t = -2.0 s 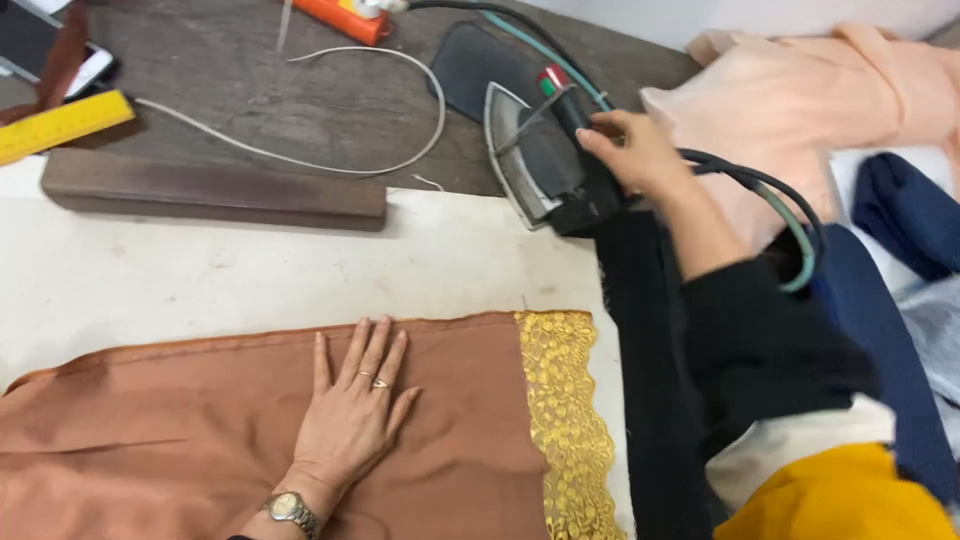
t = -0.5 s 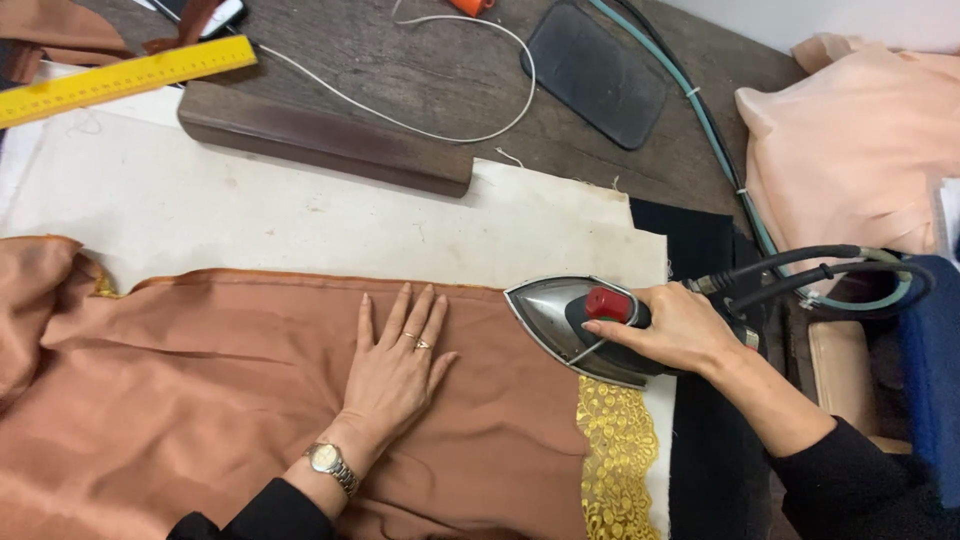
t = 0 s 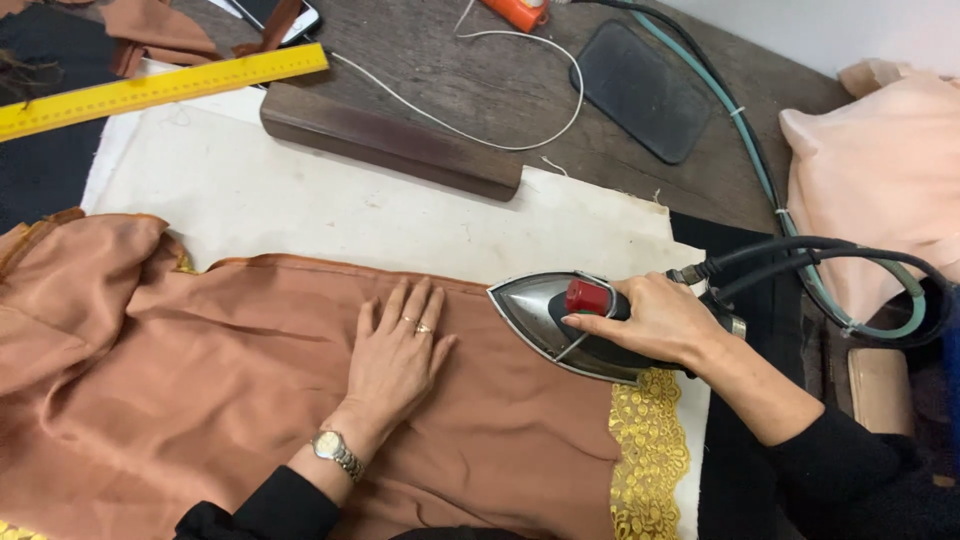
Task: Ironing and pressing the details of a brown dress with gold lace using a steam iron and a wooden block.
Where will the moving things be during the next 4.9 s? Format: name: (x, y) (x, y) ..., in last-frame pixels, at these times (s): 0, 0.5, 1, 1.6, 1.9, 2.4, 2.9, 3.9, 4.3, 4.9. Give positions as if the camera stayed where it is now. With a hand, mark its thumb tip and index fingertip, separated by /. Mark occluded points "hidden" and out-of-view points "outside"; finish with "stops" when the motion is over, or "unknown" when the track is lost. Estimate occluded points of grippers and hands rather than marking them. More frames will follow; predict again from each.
steam iron with black handle: (582, 322) (586, 323) (492, 306) (472, 306) (392, 289) (397, 282) (672, 328) (679, 166) stops
dark wooden block: (390, 143) (390, 143) (390, 143) (390, 143) (390, 143) (390, 143) (389, 140) (537, 281) (530, 229) (369, 164)
brown dress with gold lace: (307, 393) (307, 393) (285, 409) (280, 409) (264, 413) (405, 394) (405, 394) (405, 394) (405, 394) (348, 412)
left hand: (455, 340)/(440, 291) (421, 322)/(413, 282) (332, 279)/(323, 263) (312, 267)/(294, 260) (268, 270)/(234, 260) (230, 198)/(211, 192) (408, 178)/(421, 118) (544, 314)/(562, 263) (523, 259)/(548, 210) (388, 270)/(382, 262)
right hand: (577, 319)/(613, 332) (575, 320)/(607, 333) (481, 305)/(528, 315) (451, 305)/(502, 310) (367, 285)/(429, 283) (359, 290)/(438, 264) (670, 323)/(699, 330) (687, 103)/(704, 134) (708, 261)/(705, 263) (498, 299)/(493, 277)

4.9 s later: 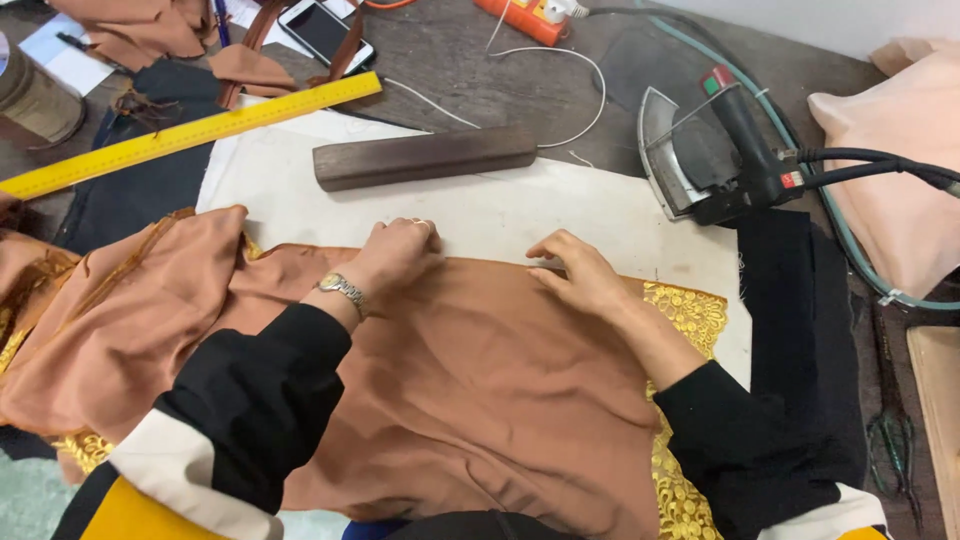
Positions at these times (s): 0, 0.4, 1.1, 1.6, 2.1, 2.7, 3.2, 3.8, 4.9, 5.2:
brown dress with gold lace: (405, 375) (384, 390) (429, 402) (430, 406) (485, 471) (455, 407) (476, 420) (495, 420) (485, 397) (477, 390)
left hand: (436, 260)/(431, 253) (467, 277)/(462, 269) (315, 242)/(316, 249) (291, 270)/(286, 265) (184, 306)/(171, 314) (284, 253)/(267, 253) (344, 272)/(331, 266) (328, 265)/(310, 268) (407, 275)/(383, 271) (422, 281)/(423, 264)
right hand: (534, 277)/(529, 258) (492, 290)/(478, 255) (712, 373)/(704, 383) (755, 408)/(744, 404) unknown

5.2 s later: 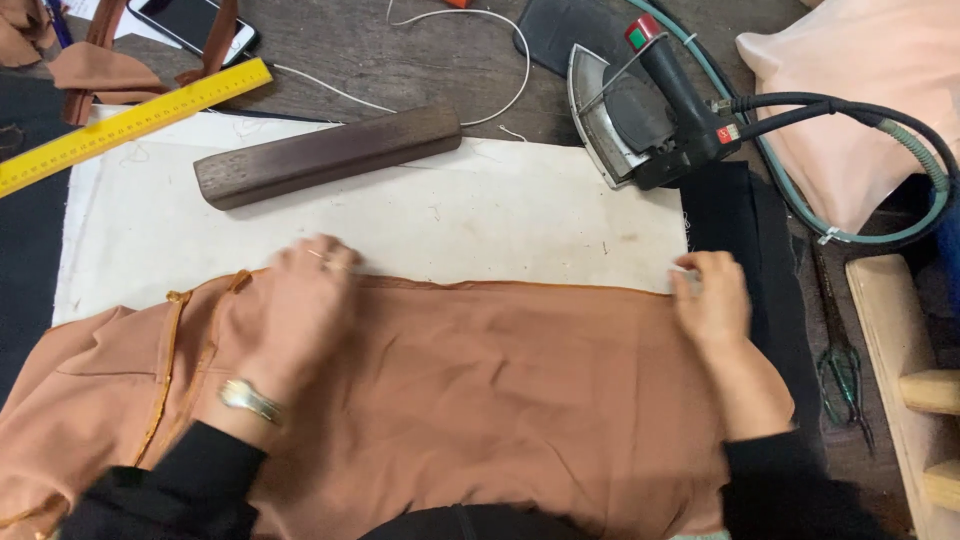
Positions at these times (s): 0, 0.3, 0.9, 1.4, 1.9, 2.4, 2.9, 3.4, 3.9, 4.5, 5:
steam iron with black handle: (639, 108) (639, 108) (639, 108) (639, 108) (639, 108) (639, 108) (639, 120) (567, 283) (504, 275) (409, 276) (324, 277)
brown dress with gold lace: (435, 397) (435, 399) (435, 399) (440, 396) (446, 392) (436, 390) (398, 397) (395, 396) (366, 399) (360, 409) (352, 410)
left hand: (358, 289)/(355, 270) (484, 352)/(484, 302) (432, 355)/(408, 295) (427, 291)/(421, 277) (438, 282)/(424, 272) (361, 254)/(351, 247) (318, 273)/(289, 268) (311, 279)/(284, 275) (299, 288)/(271, 287) (241, 296)/(222, 296) (203, 299)/(191, 294)
right hand: (665, 280)/(668, 266) (517, 335)/(507, 291) (577, 349)/(579, 302) (628, 289)/(623, 275) (627, 289)/(632, 283) (684, 87)/(708, 64) (626, 52)/(657, 105) (556, 292)/(582, 278) (486, 283)/(525, 277) (383, 278)/(430, 269) (280, 277)/(339, 260)

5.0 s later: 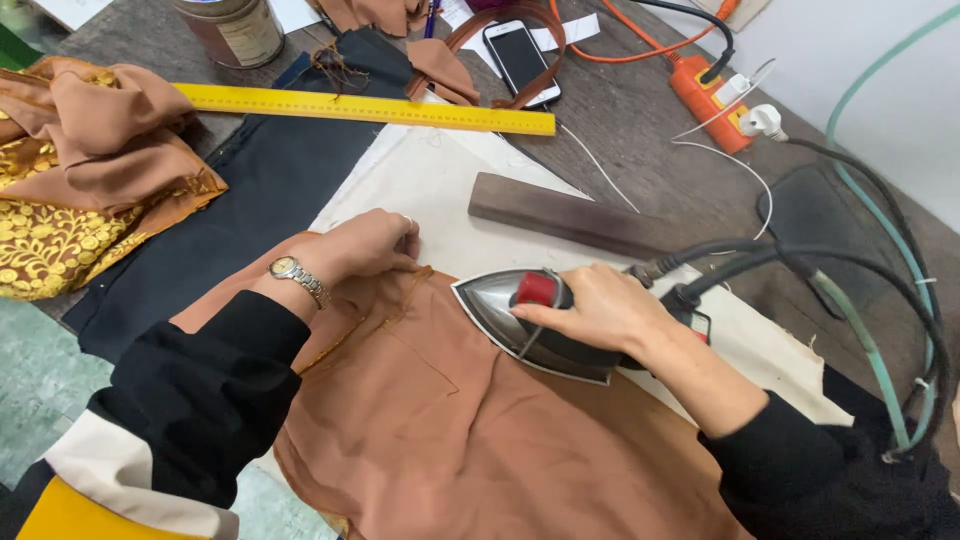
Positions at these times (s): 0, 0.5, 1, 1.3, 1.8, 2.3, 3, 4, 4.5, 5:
steam iron with black handle: (540, 320) (549, 319) (747, 414) (836, 393) (837, 328) (845, 331) stops
dark wooden block: (578, 220) (578, 220) (582, 218) (587, 237) (638, 342) (596, 258) stops
brown dress with gold lace: (458, 428) (470, 434) (520, 442) (520, 442) (520, 442) (520, 442) (529, 492) (564, 514) (552, 509) (531, 469)
left hand: (414, 271)/(406, 260) (412, 262)/(405, 250) (543, 234)/(562, 187) (555, 263)/(581, 215) (592, 348)/(630, 315) (435, 225)/(444, 206) (386, 280)/(392, 279) (432, 327)/(419, 323) (370, 269)/(335, 258) (481, 306)/(498, 290)
right hand: (522, 306)/(572, 319) (522, 316)/(573, 322) (733, 402)/(765, 421) (839, 343)/(861, 395) (871, 263)/(879, 316) (741, 452)/(749, 434) (811, 537)/outside (745, 499)/(745, 492) (735, 474)/(736, 466) (723, 470)/(731, 454)

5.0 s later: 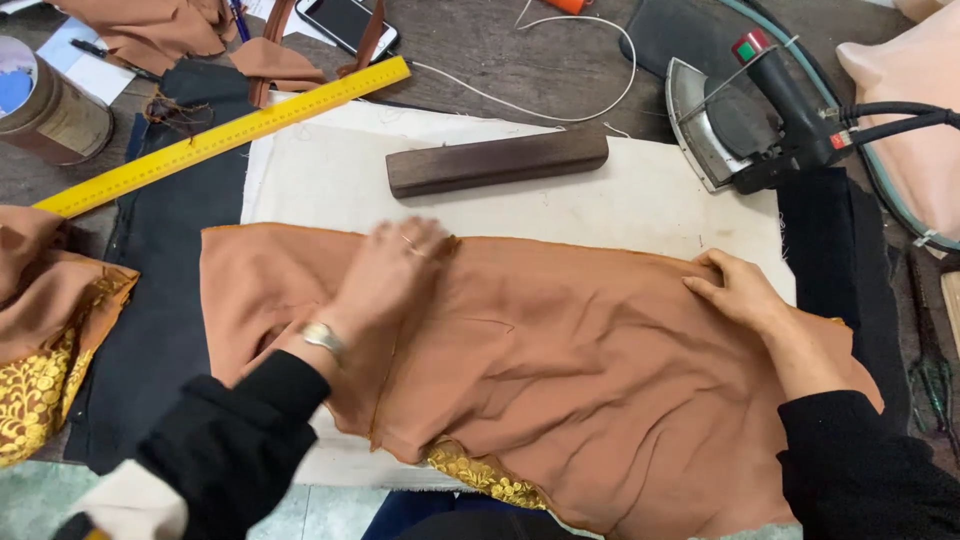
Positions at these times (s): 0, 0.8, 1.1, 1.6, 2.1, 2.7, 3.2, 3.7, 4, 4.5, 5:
brown dress with gold lace: (540, 368) (517, 361) (503, 361) (543, 333) (487, 311) (533, 347) (619, 394) (486, 395) (467, 390) (465, 396) (473, 400)
left hand: (423, 256)/(430, 234) (375, 251)/(372, 227) (337, 257)/(317, 223) (306, 316)/(294, 319) (281, 477)/(284, 470) (552, 438)/(536, 392) (379, 427)/(376, 404) (326, 264)/(320, 260) (356, 258)/(347, 275) (345, 267)/(341, 266) (386, 280)/(391, 258)
right hand: (688, 285)/(691, 270) (734, 305)/(745, 299) (815, 330)/(806, 315) (430, 397)/(402, 396) (449, 439)/(416, 435) (438, 183)/(423, 185) outside (825, 361)/(822, 339) (741, 362)/(728, 326) (727, 373)/(721, 357) (741, 391)/(755, 379)

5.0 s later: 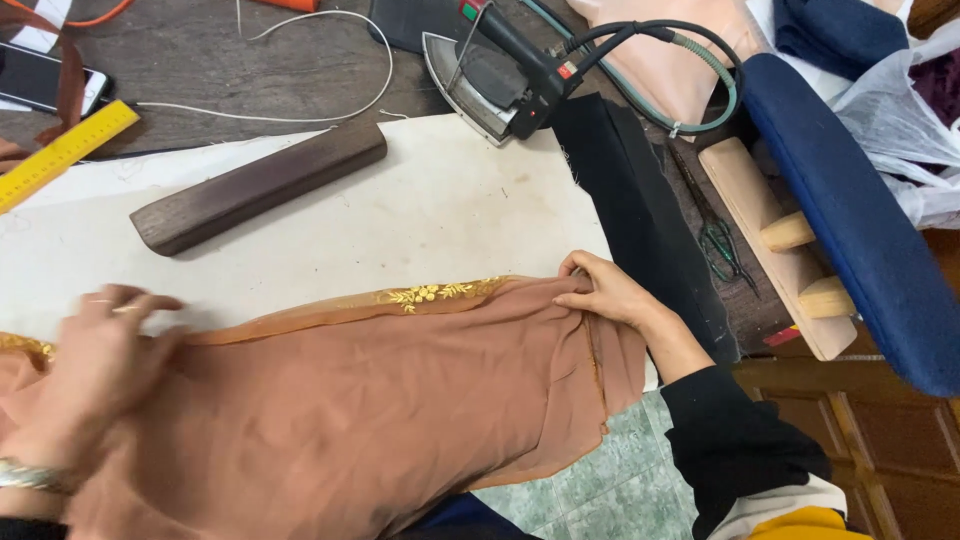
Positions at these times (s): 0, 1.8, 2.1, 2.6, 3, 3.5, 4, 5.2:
brown dress with gold lace: (338, 413) (408, 422) (377, 382) (398, 372) (406, 278) (474, 343) (423, 339) (428, 342)
right hand: (556, 298)/(563, 284) (653, 248)/(649, 253) (536, 239)/(540, 247) (539, 247)/(539, 245) (623, 143)/(617, 139) (656, 223)/(652, 220) (526, 221)/(530, 228) (536, 235)/(542, 245)

